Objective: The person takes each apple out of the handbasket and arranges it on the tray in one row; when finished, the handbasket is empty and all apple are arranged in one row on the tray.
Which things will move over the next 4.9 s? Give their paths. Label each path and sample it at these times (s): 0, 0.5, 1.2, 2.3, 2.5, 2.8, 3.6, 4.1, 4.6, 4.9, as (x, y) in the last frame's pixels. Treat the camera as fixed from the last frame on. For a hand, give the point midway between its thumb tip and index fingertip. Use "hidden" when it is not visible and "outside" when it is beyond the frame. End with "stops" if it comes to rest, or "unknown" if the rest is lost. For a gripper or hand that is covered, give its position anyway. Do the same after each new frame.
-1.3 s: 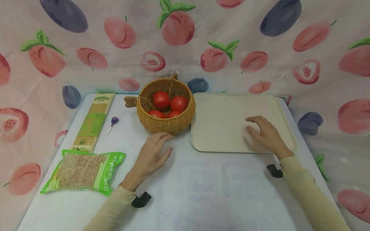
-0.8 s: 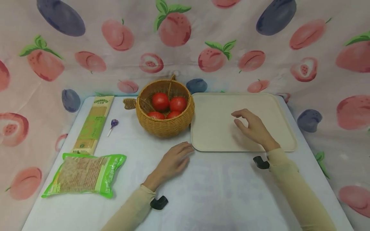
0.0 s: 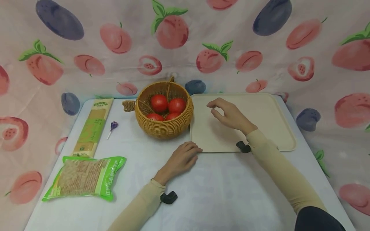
red apple: (177, 106) (177, 106) (177, 106) (174, 107) (174, 107) (174, 108) (172, 106) (171, 105) (170, 103) (169, 102)
right hand: (210, 109) (195, 101) (177, 99) (172, 106) (173, 106) (171, 108) (171, 107) (169, 108) (168, 104) (166, 103)

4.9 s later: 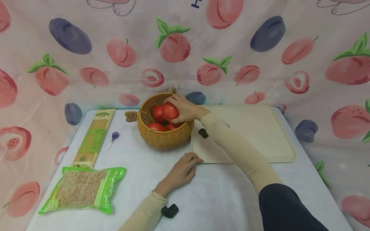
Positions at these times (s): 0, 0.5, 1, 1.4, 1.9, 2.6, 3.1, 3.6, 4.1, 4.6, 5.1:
red apple: (171, 112) (173, 108) (175, 107) (178, 106) (182, 103) (193, 101) (198, 101) (206, 106) (206, 113) (207, 119) (207, 122)
right hand: (168, 113) (168, 109) (171, 106) (174, 104) (178, 100) (187, 98) (194, 99) (200, 104) (201, 113) (202, 119) (202, 122)

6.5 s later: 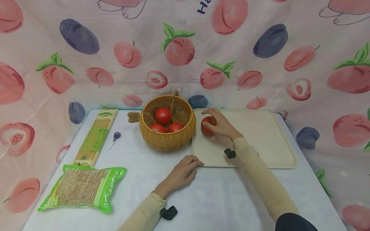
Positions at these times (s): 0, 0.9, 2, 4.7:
right hand: (203, 119) (197, 112) (184, 117) (167, 129)

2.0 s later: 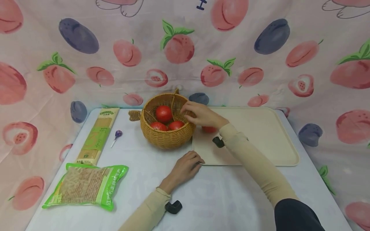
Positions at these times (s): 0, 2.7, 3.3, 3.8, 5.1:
red apple: (176, 126) (170, 124) (169, 121) (170, 119) (179, 108)
right hand: (184, 115) (168, 127) (167, 122) (166, 119) (177, 106)

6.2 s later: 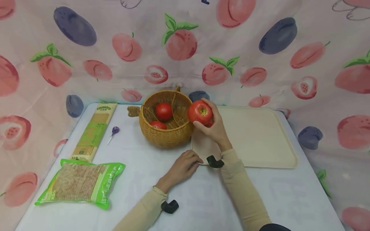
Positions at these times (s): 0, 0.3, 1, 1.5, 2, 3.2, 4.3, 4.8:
red apple: (200, 114) (204, 118) (214, 118) (220, 117) (224, 116) (232, 119) (231, 123) (230, 123)
right hand: (200, 111) (203, 115) (213, 116) (219, 115) (223, 114) (231, 116) (231, 120) (231, 119)

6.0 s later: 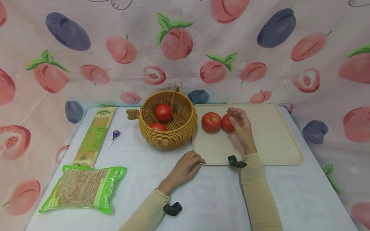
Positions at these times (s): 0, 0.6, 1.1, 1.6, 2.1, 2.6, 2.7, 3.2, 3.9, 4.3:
right hand: (231, 113) (216, 115) (208, 115) (198, 112) (186, 114) (177, 114) (175, 115) (166, 118) (160, 124) (157, 127)

